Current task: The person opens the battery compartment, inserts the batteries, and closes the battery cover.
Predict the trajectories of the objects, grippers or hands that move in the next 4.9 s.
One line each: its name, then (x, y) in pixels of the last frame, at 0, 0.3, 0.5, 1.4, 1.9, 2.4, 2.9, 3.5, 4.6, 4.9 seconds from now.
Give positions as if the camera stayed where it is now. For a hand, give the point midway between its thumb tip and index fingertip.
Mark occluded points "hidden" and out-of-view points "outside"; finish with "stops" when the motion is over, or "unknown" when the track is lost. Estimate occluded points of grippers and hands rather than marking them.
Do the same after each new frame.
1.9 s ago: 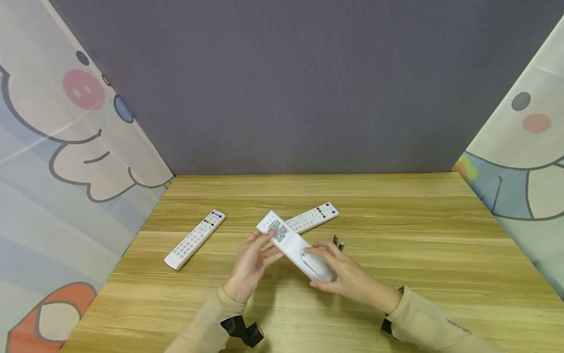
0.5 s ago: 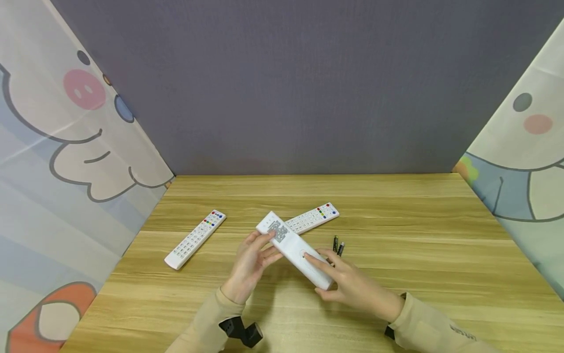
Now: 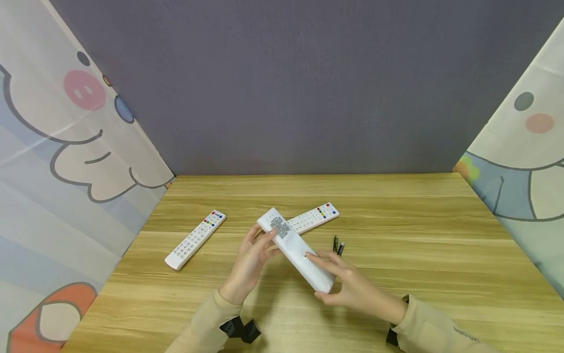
white remote control: (296, 250) (299, 248) (300, 247) (294, 254) (277, 250) (256, 248) (243, 241) (229, 237) stops
left hand: (272, 230) (277, 231) (278, 230) (276, 230) (265, 226) (255, 225) (247, 224) (239, 223) (241, 224) (244, 226)
right hand: (311, 281) (313, 277) (314, 275) (310, 281) (329, 283) (351, 273) (367, 264) (372, 263) stops

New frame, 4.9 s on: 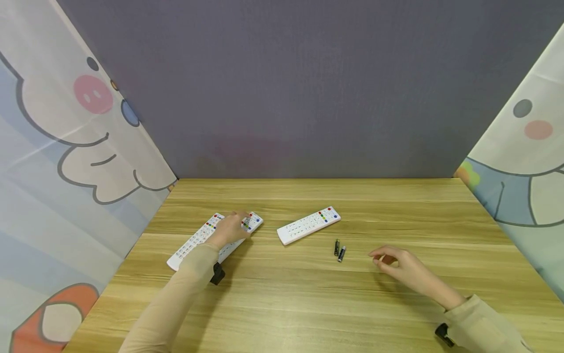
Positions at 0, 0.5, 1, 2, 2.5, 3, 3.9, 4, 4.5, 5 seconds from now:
left hand: (246, 229) (247, 229) (247, 227) (286, 220) (302, 222) (312, 224) (316, 230) (315, 230) stops

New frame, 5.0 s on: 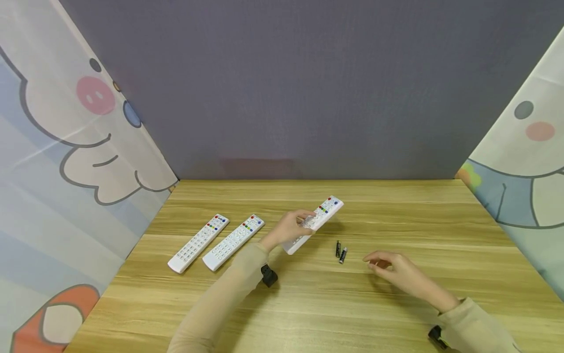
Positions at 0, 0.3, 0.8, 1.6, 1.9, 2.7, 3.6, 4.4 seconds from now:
white remote control: (314, 226) (316, 226) (319, 226) (315, 227) (314, 229) (313, 232) (310, 238) (310, 242)
left hand: (316, 227) (317, 225) (319, 225) (311, 225) (309, 228) (306, 230) (290, 224) (287, 226)
right hand: (370, 268) (366, 273) (359, 275) (342, 271) (336, 268) (328, 265) (332, 273) (331, 277)

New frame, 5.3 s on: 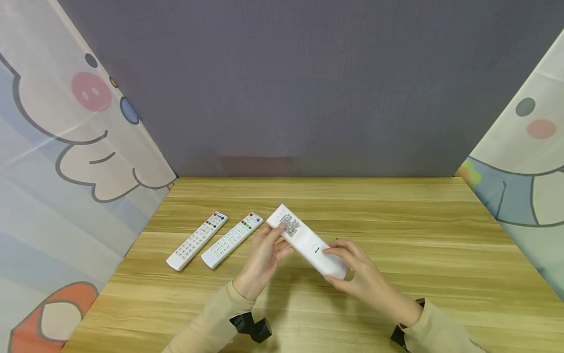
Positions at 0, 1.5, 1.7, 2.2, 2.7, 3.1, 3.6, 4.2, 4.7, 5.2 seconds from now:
white remote control: (308, 242) (307, 243) (306, 243) (306, 245) (305, 246) (302, 245) (296, 245) (289, 246) stops
white battery cover: (330, 262) (330, 261) (331, 261) (335, 258) (336, 253) (343, 242) (357, 237) (368, 245) (371, 247) (372, 248)
left hand: (285, 226) (287, 228) (286, 228) (284, 228) (282, 229) (278, 229) (271, 229) (263, 231) stops
right hand: (326, 272) (321, 270) (322, 267) (331, 261) (335, 258) (347, 248) (358, 240) (367, 250) stops

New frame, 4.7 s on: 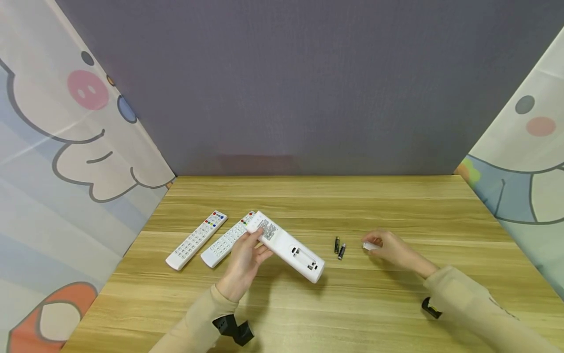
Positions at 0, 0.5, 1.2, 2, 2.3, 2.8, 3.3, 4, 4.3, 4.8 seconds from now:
black battery: (341, 252) (341, 252) (341, 252) (341, 252) (342, 252) (344, 254) (344, 252) (338, 249) (335, 249) (329, 253)
right hand: (370, 252) (369, 252) (357, 250) (345, 253) (346, 254) (347, 260) (347, 259) (340, 256) (337, 256) (330, 261)

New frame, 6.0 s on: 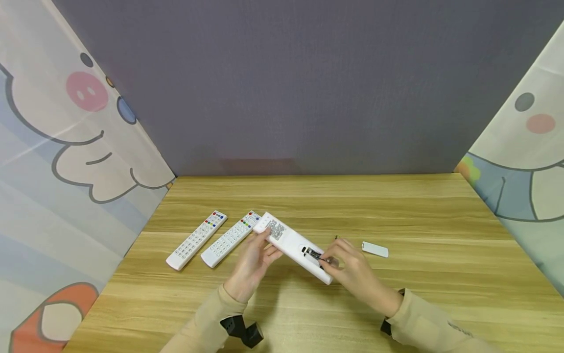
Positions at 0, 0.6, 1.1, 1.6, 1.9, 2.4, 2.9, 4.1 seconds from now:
right hand: (322, 267) (329, 257) (329, 260) (325, 260) (325, 262) (324, 263) (333, 255) (341, 244)

